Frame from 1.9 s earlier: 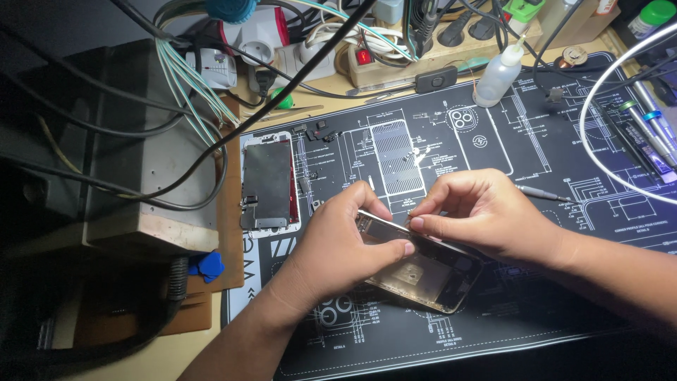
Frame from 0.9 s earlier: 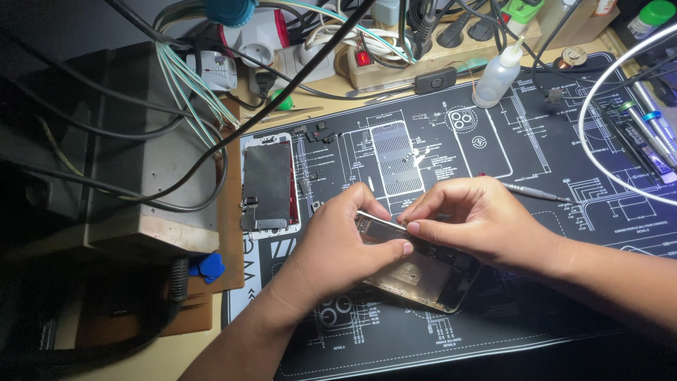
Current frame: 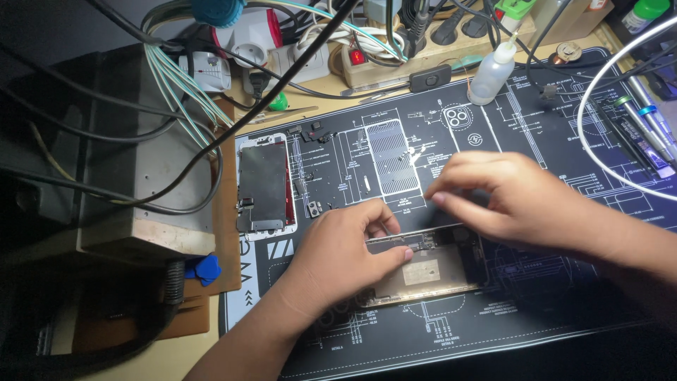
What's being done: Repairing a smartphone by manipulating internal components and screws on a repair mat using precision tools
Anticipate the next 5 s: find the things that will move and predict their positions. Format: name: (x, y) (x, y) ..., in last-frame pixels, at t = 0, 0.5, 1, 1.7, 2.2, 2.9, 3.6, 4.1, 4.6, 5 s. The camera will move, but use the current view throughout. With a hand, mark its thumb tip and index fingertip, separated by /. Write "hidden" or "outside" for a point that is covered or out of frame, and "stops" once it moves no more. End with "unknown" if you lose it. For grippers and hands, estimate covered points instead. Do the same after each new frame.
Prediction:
left hand: (410, 254)/(393, 236) (407, 251)/(392, 237) (413, 254)/(413, 235) (424, 245)/(422, 239) (422, 251)/(424, 243) (417, 247)/(417, 235) (416, 249)/(414, 237) (417, 248)/(415, 237) (413, 244)/(415, 234) (412, 247)/(408, 234)
right hand: (437, 202)/(432, 202) (482, 220)/(471, 184) (450, 254)/(448, 237) (450, 253)/(447, 237) (442, 257)/(443, 244) (427, 253)/(434, 248) (428, 252)/(431, 247) (425, 250)/(435, 246) (426, 246)/(429, 243) (423, 247)/(423, 244)

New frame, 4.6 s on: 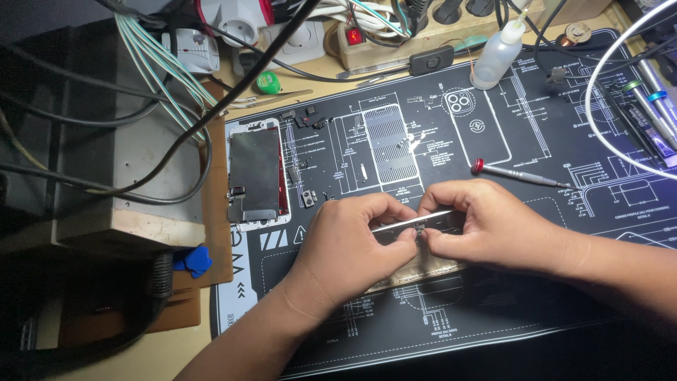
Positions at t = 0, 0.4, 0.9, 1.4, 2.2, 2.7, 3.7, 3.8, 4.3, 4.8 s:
right hand: (424, 237)/(428, 233) (421, 237)/(422, 235) (423, 238)/(427, 234) (421, 237)/(428, 234) (422, 233)/(413, 230) (423, 228)/(412, 227) (420, 226)/(407, 222) (420, 232)/(408, 223) (420, 227)/(416, 222) (420, 228)/(414, 222)

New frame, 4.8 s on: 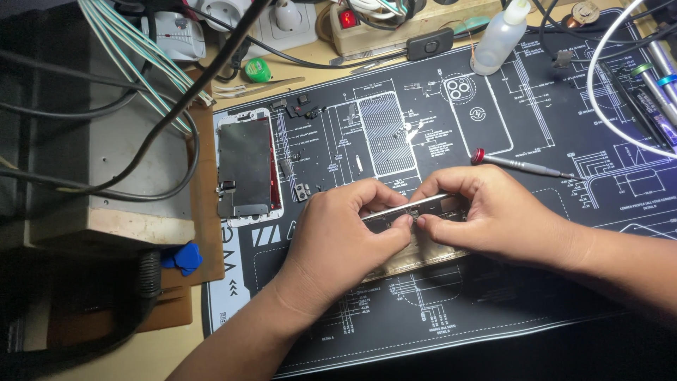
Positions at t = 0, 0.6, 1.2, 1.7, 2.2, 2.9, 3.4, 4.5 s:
red-capped precision screwdriver: (524, 166) (524, 166) (524, 166) (524, 166) (524, 166) (524, 166) (524, 166) (508, 160)
left hand: (406, 223)/(404, 211) (410, 221)/(404, 212) (409, 218)/(407, 210) (411, 223)/(406, 213) (409, 223)/(401, 215) (407, 220)/(398, 212) (408, 223)/(398, 214) (406, 228)/(392, 218)
right hand: (417, 222)/(411, 215) (414, 225)/(410, 218) (414, 222)/(415, 219) (415, 224)/(419, 220) (418, 223)/(421, 220) (415, 220)/(409, 214) (417, 220)/(407, 217) (516, 169)/(528, 165)

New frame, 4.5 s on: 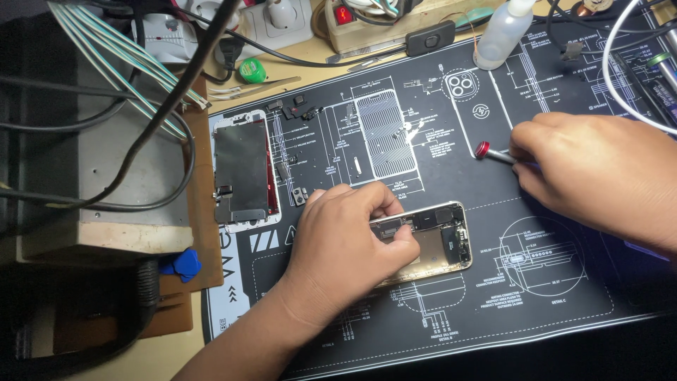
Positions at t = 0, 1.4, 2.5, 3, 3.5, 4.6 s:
red-capped precision screwdriver: (514, 160) (472, 185) (436, 173) stops
right hand: (522, 170)/(535, 165) (439, 214)/(502, 129) (423, 211)/(437, 115) (424, 210)/(433, 120) stops

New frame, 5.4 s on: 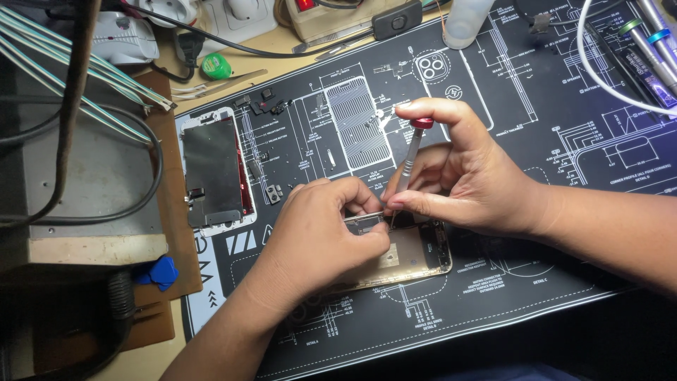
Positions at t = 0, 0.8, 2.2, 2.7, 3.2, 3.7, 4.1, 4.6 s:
red-capped precision screwdriver: (407, 167) (401, 171) (563, 77) (565, 72) stops
green-capped precision screwdriver: (655, 58) (655, 58) (655, 58) (655, 58) (655, 58) (641, 17) (590, 32) hidden
left hand: (383, 230)/(373, 219) (382, 229)/(376, 223) (380, 241)/(377, 225) (383, 300)/(384, 216) (387, 300)/(390, 211) (346, 309)/(362, 227) (280, 217)/(273, 229) (247, 198)/(157, 260)
right hand: (399, 208)/(401, 112) (396, 216)/(391, 120) (559, 114)/(564, 105) (670, 51)/(659, 45) outside/(670, 22) (662, 40)/(657, 35) (581, 62)/(608, 65) (459, 132)/(458, 106)

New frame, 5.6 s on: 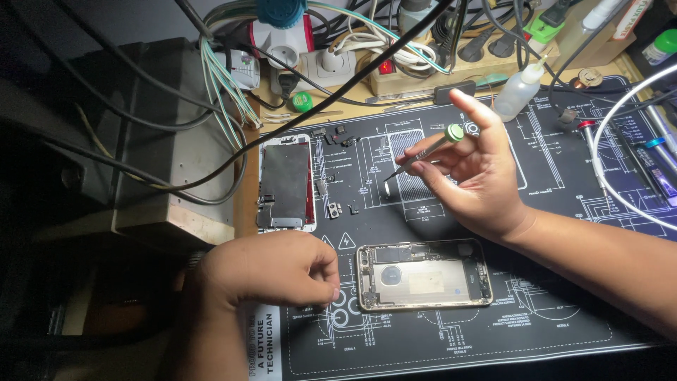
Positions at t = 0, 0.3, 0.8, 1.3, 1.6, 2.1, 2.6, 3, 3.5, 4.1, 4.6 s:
green-capped precision screwdriver: (419, 157) (411, 153) (404, 161) (446, 154) (488, 163) (478, 164) (471, 160) (472, 168) (467, 177) stops
left hand: (327, 295)/(325, 298) (326, 288)/(328, 292) (325, 287)/(329, 291) (320, 284)/(327, 291) (322, 283)/(328, 290) (321, 281)/(328, 290) (321, 283)/(329, 291) (362, 245)/(367, 252) (420, 237)/(417, 228) (421, 236)/(416, 235) (422, 238)/(415, 235)
right hand: (416, 171)/(451, 96) (410, 164)/(413, 153) (403, 173)/(405, 161) (449, 166)/(478, 92) (480, 174)/(510, 117) (466, 172)/(492, 121) (469, 169)/(487, 120) (462, 183)/(481, 129) (458, 194)/(476, 141) (462, 198)/(482, 142) (459, 203)/(479, 148)

